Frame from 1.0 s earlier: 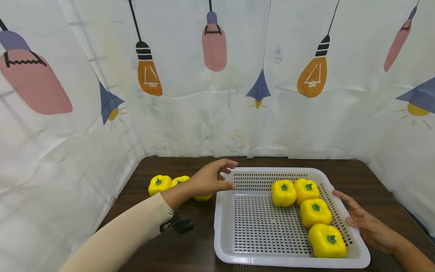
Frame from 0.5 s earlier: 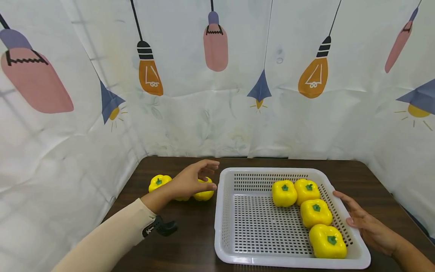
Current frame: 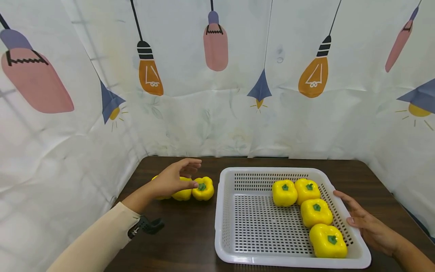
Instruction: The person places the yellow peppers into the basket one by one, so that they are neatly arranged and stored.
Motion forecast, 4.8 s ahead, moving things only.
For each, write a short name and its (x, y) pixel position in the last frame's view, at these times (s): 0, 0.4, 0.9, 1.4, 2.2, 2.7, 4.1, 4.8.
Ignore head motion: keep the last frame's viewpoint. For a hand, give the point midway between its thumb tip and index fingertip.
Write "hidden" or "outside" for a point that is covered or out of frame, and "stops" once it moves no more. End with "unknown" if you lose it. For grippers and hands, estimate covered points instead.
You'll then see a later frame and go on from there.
yellow bell pepper: (161, 190) (161, 190) (161, 190) (161, 190) (161, 187) (158, 179) (183, 170) (202, 173)
left hand: (192, 175) (177, 172) (160, 170) (154, 178) (151, 184) (146, 176) (172, 167) (192, 171)

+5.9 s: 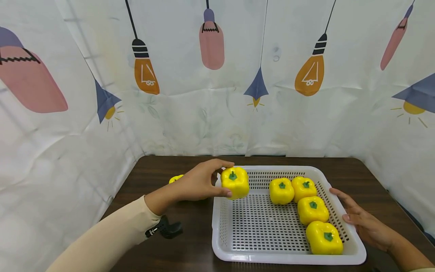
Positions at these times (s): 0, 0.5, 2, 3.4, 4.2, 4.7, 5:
yellow bell pepper: (235, 183) (248, 186) (278, 201) (287, 209) stops
left hand: (226, 181) (240, 185) (272, 200) (282, 210) stops

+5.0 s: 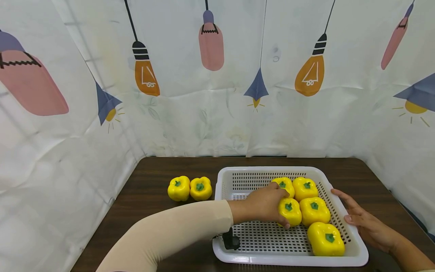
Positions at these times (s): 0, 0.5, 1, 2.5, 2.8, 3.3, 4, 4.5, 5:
left hand: (285, 214) (284, 210) (271, 201) (208, 179) (196, 176) (179, 177) (170, 184) (167, 187) (165, 186)

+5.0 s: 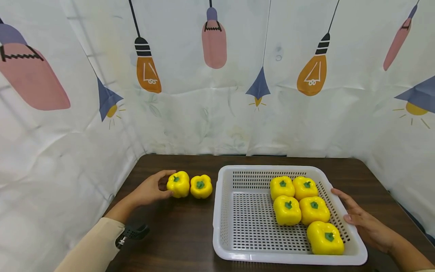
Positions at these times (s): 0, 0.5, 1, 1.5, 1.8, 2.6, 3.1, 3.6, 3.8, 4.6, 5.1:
yellow bell pepper: (178, 184) (176, 180) (181, 173) (192, 173) (200, 174) (219, 185) (230, 192) (245, 203) (250, 207) (266, 222) (275, 232)
left hand: (166, 184) (164, 180) (167, 173) (178, 174) (185, 176) (206, 186) (219, 194) (234, 206) (238, 210) (256, 225) (265, 235)

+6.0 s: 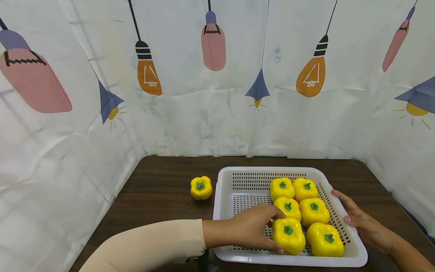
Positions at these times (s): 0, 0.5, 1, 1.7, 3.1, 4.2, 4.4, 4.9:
left hand: (278, 238) (283, 237) (284, 239) (282, 241) (250, 208) (202, 183) (197, 183) (192, 186)

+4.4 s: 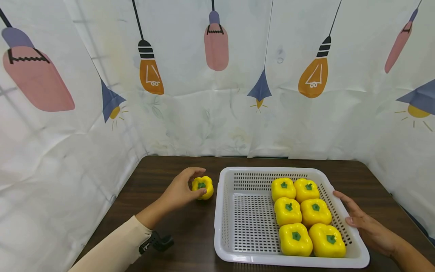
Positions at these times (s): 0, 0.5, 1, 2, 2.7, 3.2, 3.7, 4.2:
yellow bell pepper: (203, 187) (203, 187) (202, 188) (203, 181) (212, 178) (228, 183) (243, 193) (253, 203)
left hand: (198, 183) (193, 186) (194, 188) (193, 181) (203, 178) (219, 184) (235, 194) (245, 204)

